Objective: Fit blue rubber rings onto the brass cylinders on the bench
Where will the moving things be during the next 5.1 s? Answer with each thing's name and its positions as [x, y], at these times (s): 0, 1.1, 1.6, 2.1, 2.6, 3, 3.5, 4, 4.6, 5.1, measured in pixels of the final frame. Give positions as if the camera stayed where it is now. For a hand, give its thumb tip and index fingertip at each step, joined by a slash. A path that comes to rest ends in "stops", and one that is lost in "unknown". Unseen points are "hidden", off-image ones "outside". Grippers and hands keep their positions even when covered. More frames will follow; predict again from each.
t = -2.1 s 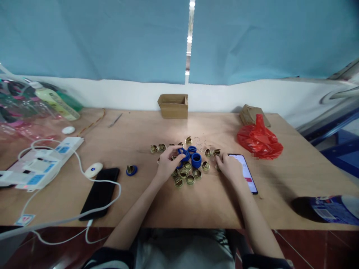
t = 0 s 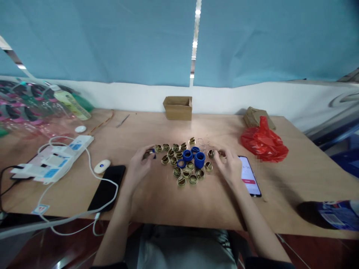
blue rubber ring: [151, 152] [200, 159] [199, 160] [199, 159] [198, 159] [198, 159] [198, 161] [197, 162] [198, 158] [194, 158]
brass cylinder: [148, 154] [200, 163] [200, 164] [200, 164] [199, 163] [198, 164] [198, 165] [198, 165] [197, 157] [199, 161]
left hand: [154, 154]/[155, 147] [198, 165]/[198, 160] [202, 170]/[202, 159] [202, 173]/[202, 159] [202, 173]/[199, 159] [201, 174]/[198, 159] [201, 173]/[199, 160] [200, 173]/[198, 161] [196, 166]/[196, 155] [192, 159]/[198, 151]
right hand: [217, 153]/[218, 153] [203, 167]/[206, 158] [204, 167]/[205, 159] [205, 166]/[207, 161] [204, 165]/[204, 158] [204, 166]/[204, 159] [204, 165]/[206, 165] [203, 166]/[204, 167] [207, 167]/[207, 160] [201, 166]/[202, 167]

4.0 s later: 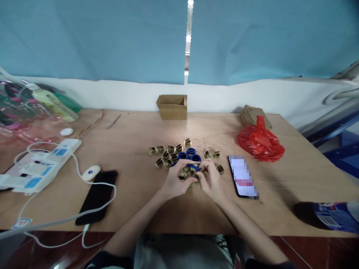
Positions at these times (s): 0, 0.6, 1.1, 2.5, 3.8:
blue rubber ring: [193, 167] [194, 162] [189, 163] [183, 156] [182, 156]
brass cylinder: [194, 170] [192, 161] [195, 165] [209, 159] [180, 186]
left hand: [196, 177]/[194, 164] [191, 170]/[191, 159] [187, 164]/[193, 155] [185, 160]/[187, 150] [183, 193]/[183, 184]
right hand: [199, 170]/[200, 172] [203, 171]/[203, 165] [196, 170]/[198, 171] [204, 163]/[211, 167] [183, 191]/[192, 195]

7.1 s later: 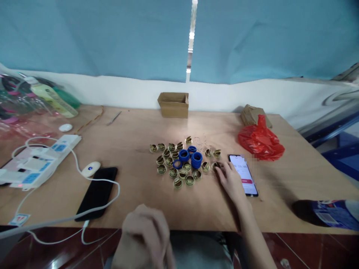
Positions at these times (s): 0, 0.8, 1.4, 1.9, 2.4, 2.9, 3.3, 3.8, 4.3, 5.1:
brass cylinder: [217, 167] [183, 185] [175, 187] [174, 188] [173, 189] [177, 193] [178, 193] [181, 198] [183, 201] [183, 204]
left hand: [158, 230]/[163, 233] [185, 190]/[185, 177] [176, 192]/[173, 181] [176, 193]/[175, 181] [175, 189]/[173, 182] [176, 192]/[177, 186] [187, 199]/[180, 184] [189, 202]/[184, 184] [182, 203]/[186, 186] [185, 206]/[189, 188]
right hand: [218, 167]/[216, 164] [195, 198]/[188, 192] [214, 172]/[213, 168] [211, 170]/[211, 171] [209, 171]/[212, 171] [208, 174]/[209, 173] [206, 177]/[212, 186] [193, 191]/[196, 198] [189, 194]/[195, 201] [187, 196]/[192, 204]

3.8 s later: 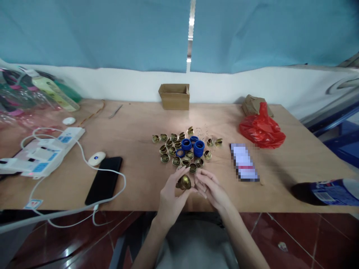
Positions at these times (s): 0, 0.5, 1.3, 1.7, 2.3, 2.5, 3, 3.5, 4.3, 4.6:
brass cylinder: [185, 182] [186, 184] [187, 186] [187, 188] [188, 188] [188, 189] [186, 185] [182, 183] [157, 177] [157, 163]
left hand: [192, 186]/[187, 168] [186, 186]/[190, 170] [189, 188]/[193, 170] [191, 191]/[192, 175] [191, 190]/[192, 176] [191, 191]/[194, 176] [189, 190]/[190, 174] [186, 188]/[187, 174] [160, 178]/[160, 172] [150, 168]/[140, 158]
right hand: [196, 174]/[199, 181] [193, 176]/[198, 184] [190, 178]/[195, 186] [190, 180]/[195, 187] [190, 184]/[198, 192] [191, 184]/[199, 192] [191, 182]/[193, 189] [185, 179]/[192, 175] [212, 172]/[213, 173] [210, 172]/[210, 175]

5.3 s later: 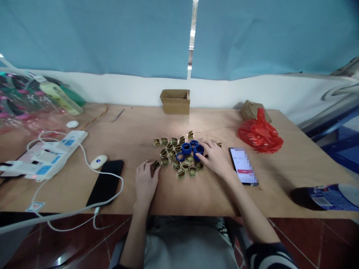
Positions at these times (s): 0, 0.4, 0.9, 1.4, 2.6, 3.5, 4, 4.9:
brass cylinder: [155, 165] [169, 175] [184, 180] [188, 182] [189, 187] [188, 185] [178, 183] [144, 160]
blue rubber ring: [199, 149] [188, 169] [185, 179] [189, 182] [189, 185] [188, 182] [178, 184] [145, 160]
left hand: [158, 166]/[156, 164] [171, 179]/[165, 172] [183, 187]/[181, 173] [183, 185]/[183, 174] [184, 187]/[183, 181] [183, 187]/[181, 173] [183, 187]/[180, 175] [149, 160]/[141, 152]
right hand: [198, 152]/[197, 143] [188, 175]/[186, 159] [186, 188]/[181, 170] [188, 191]/[186, 172] [196, 183]/[193, 186] [194, 187]/[189, 179] [190, 191]/[181, 185] [206, 175]/[203, 172]

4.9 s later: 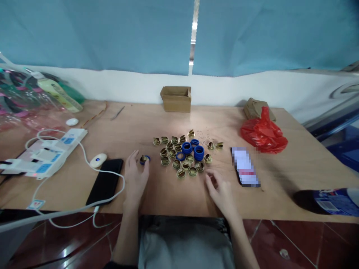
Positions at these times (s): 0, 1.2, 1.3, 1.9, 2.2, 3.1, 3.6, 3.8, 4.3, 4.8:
brass cylinder: [192, 171] [185, 182] [185, 181] [184, 180] [183, 180] [180, 180] [181, 180] [181, 180] [185, 177] [188, 175]
blue rubber ring: [199, 150] [198, 148] [198, 147] [199, 149] [199, 150] [199, 151] [199, 150] [200, 149] [190, 174] [189, 174]
left hand: [148, 160]/[140, 151] [189, 185]/[184, 180] [189, 186]/[183, 181] [188, 185]/[183, 179] [187, 185]/[182, 179] [185, 183]/[180, 179] [185, 184]/[180, 179] [186, 184]/[181, 178] [188, 182]/[187, 170] [185, 180]/[183, 165]
right hand: [207, 176]/[204, 173] [198, 154]/[196, 143] [198, 152]/[194, 143] [198, 156]/[196, 155] [197, 156]/[198, 156] [197, 156]/[200, 157] [197, 155]/[199, 156] [199, 152]/[199, 148] [192, 182]/[187, 166] [190, 182]/[186, 165]

